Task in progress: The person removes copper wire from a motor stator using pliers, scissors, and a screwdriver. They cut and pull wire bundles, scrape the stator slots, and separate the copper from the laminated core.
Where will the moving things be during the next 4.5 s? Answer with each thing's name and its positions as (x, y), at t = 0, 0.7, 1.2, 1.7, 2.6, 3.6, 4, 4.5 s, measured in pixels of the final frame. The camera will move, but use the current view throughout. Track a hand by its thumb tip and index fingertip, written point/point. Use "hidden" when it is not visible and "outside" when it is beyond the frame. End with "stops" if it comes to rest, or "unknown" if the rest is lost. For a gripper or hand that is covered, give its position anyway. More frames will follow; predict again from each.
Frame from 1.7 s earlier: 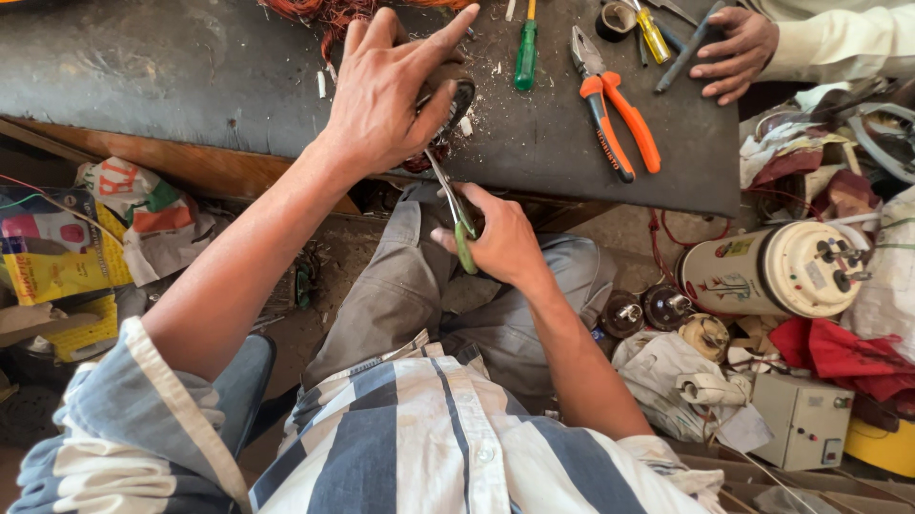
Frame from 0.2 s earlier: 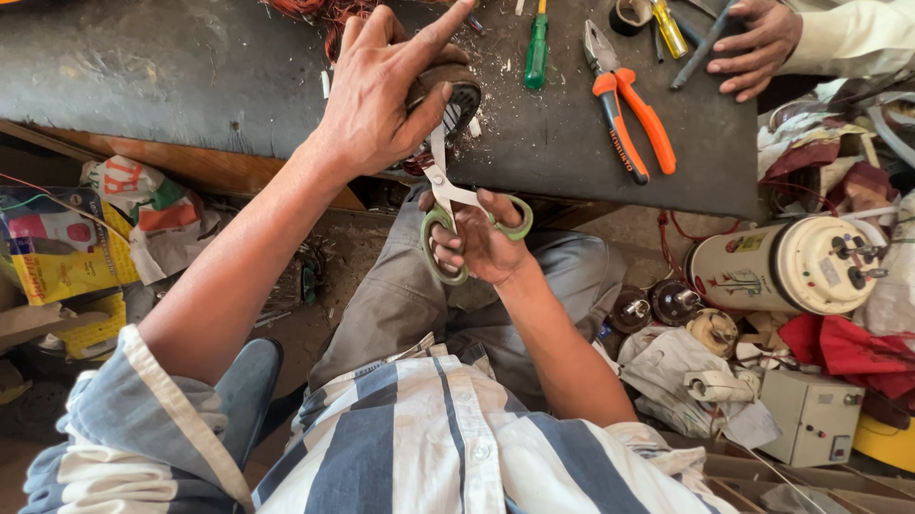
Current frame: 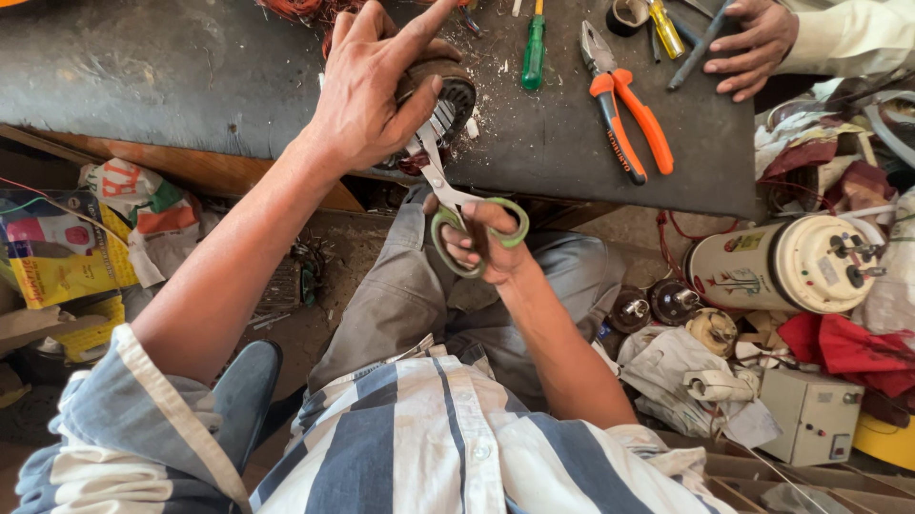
round motor stator with copper wire: (436, 111) (438, 113) (438, 114) (444, 110) (439, 119) (440, 114) (423, 107) (417, 103)
green-handled scissors: (449, 197) (584, 200) (590, 81) stops
left hand: (427, 83)/outside (430, 83)/outside (440, 81)/(456, 1) (448, 74)/(461, 4) (455, 81)/(453, 46) (453, 86)/(452, 60) (433, 63)/(433, 40) (425, 53)/(427, 34)
right hand: (467, 206)/(428, 209) (556, 245)/(581, 181) (496, 156)/(499, 115) (420, 179)/(431, 163) (438, 187)/(450, 177) (467, 133)/(476, 128) (436, 168)/(432, 146) (428, 126)/(429, 117)

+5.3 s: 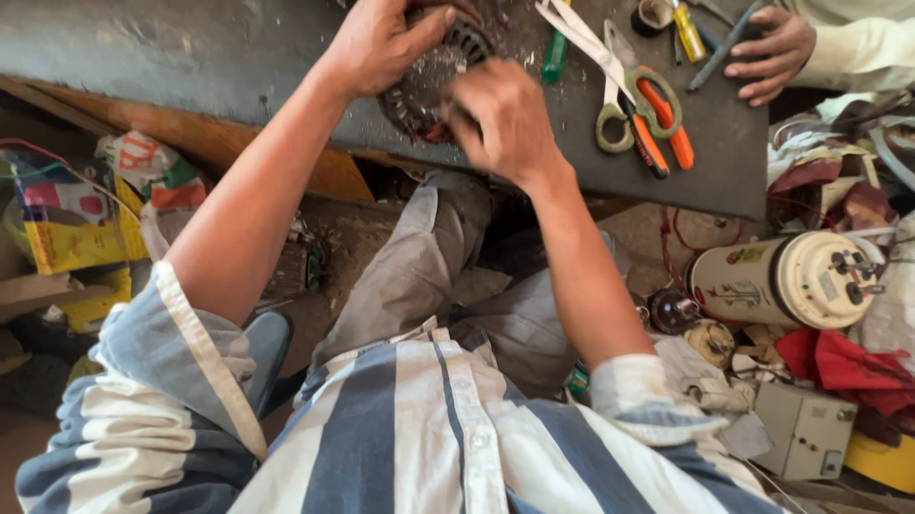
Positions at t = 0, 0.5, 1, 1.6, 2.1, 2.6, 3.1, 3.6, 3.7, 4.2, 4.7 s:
round motor stator with copper wire: (436, 79) (446, 76) (445, 82) (459, 92) (471, 109) (471, 107) (472, 109) (471, 105) (470, 106) (470, 105) (463, 103)
green-handled scissors: (613, 71) (613, 71) (614, 69) (625, 78) (508, 271) (472, 216) (466, 210) (464, 202) (463, 201) (461, 196) (517, 230)
left hand: (447, 17)/(450, 11) (471, 17)/(462, 12) (467, 34)/outside (479, 55)/outside (483, 101)/(494, 20) (488, 99)/(496, 17) (484, 102)/(493, 15) (484, 99)/(490, 9) (483, 98)/(487, 10) (481, 99)/(484, 9) (477, 80)/outside
right hand: (450, 104)/(451, 95) (436, 110)/(452, 107) (611, 98)/(624, 72) (635, 132)/(652, 72) (526, 323)/(497, 277) (479, 248)/(450, 214) (453, 230)/(440, 206) (469, 216)/(437, 208) (475, 214)/(439, 209) (474, 207)/(434, 204) (493, 271)/(496, 217)

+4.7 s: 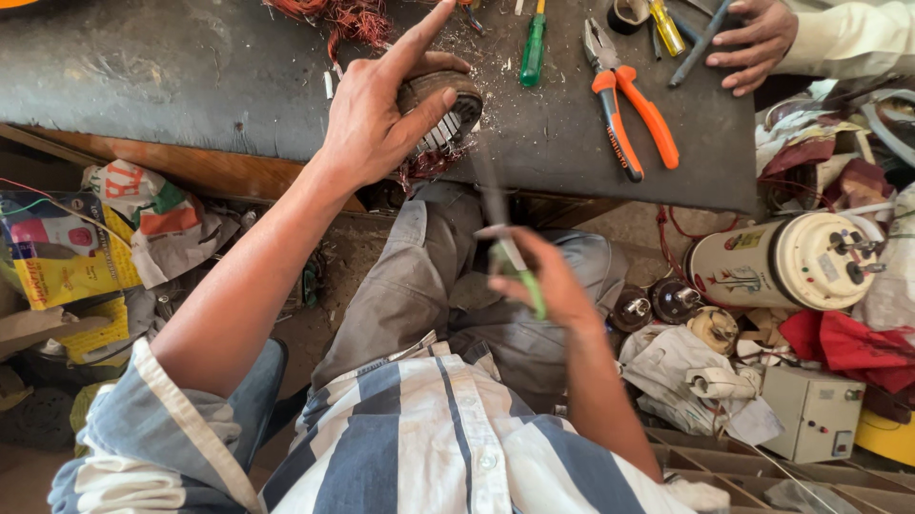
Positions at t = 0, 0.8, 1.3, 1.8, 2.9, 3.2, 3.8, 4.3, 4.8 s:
round motor stator with copper wire: (440, 117) (427, 112) (422, 108) (424, 108) (433, 110) (437, 112) (430, 106) (423, 93) (422, 87)
green-handled scissors: (505, 240) (590, 78) (590, 78) (590, 78) (590, 78) (590, 78) (590, 78) (590, 75) (605, 81)
left hand: (453, 93)/(439, 4) (442, 52)/(439, 2) (435, 50)/outside (448, 55)/outside (456, 59)/(450, 27) (461, 65)/(447, 29) (447, 53)/(431, 18) (448, 29)/(434, 16) (446, 22)/outside
right hand: (484, 282)/(484, 227) (439, 161)/(447, 122) (444, 145)/(452, 132) (449, 152)/(445, 125) (424, 217)/(429, 172) (447, 156)/(445, 143) (470, 129)/(471, 116) (608, 126)/(616, 79) (605, 146)/(643, 82)

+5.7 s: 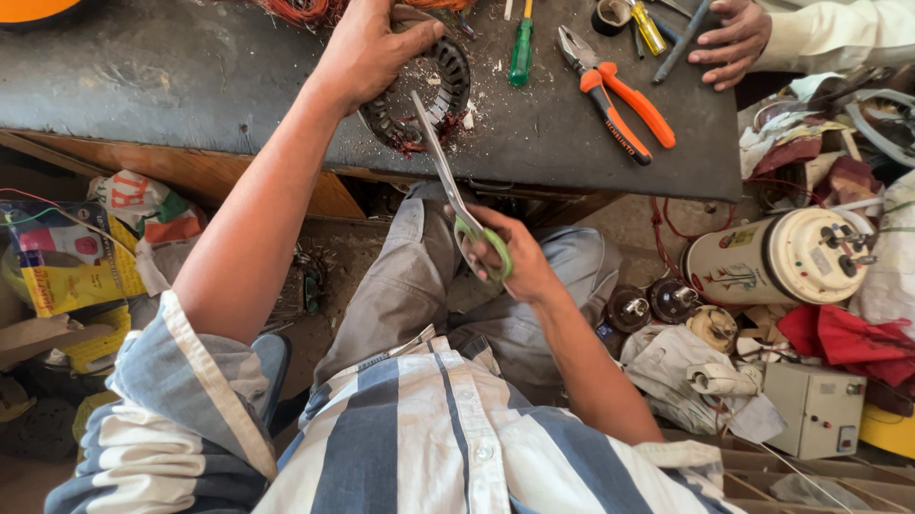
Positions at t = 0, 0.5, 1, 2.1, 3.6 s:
green-handled scissors: (460, 211) (586, 99) (583, 81) stops
left hand: (435, 28)/outside (434, 41)/(413, 5) (449, 140)/(427, 1) (414, 180)/(439, 42) (423, 80)/outside
right hand: (471, 252)/(451, 212) (555, 169)/(602, 105) (480, 138)/(487, 88) (437, 120)/(439, 97) (534, 92)/(541, 62)

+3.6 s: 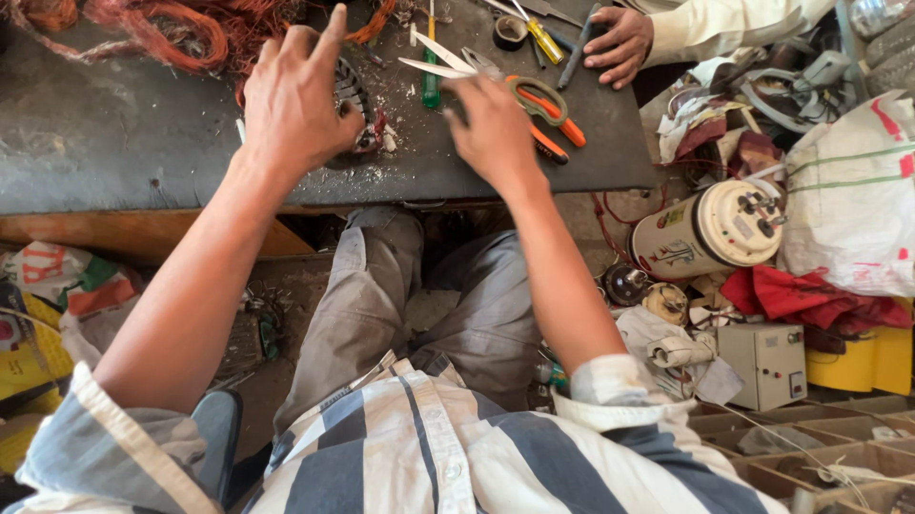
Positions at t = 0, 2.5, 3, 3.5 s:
round motor stator with copper wire: (340, 114) (370, 145) (363, 151) (358, 151)
green-handled screwdriver: (430, 59) (415, 273) (410, 258) (430, 245)
left hand: (341, 111)/(329, 6) (389, 139)/(404, 76) (380, 142)/(399, 94) (384, 140)/(403, 77)
right hand: (452, 110)/(453, 82) (431, 283)/(414, 255) (419, 263)/(408, 230) (446, 262)/(429, 226)

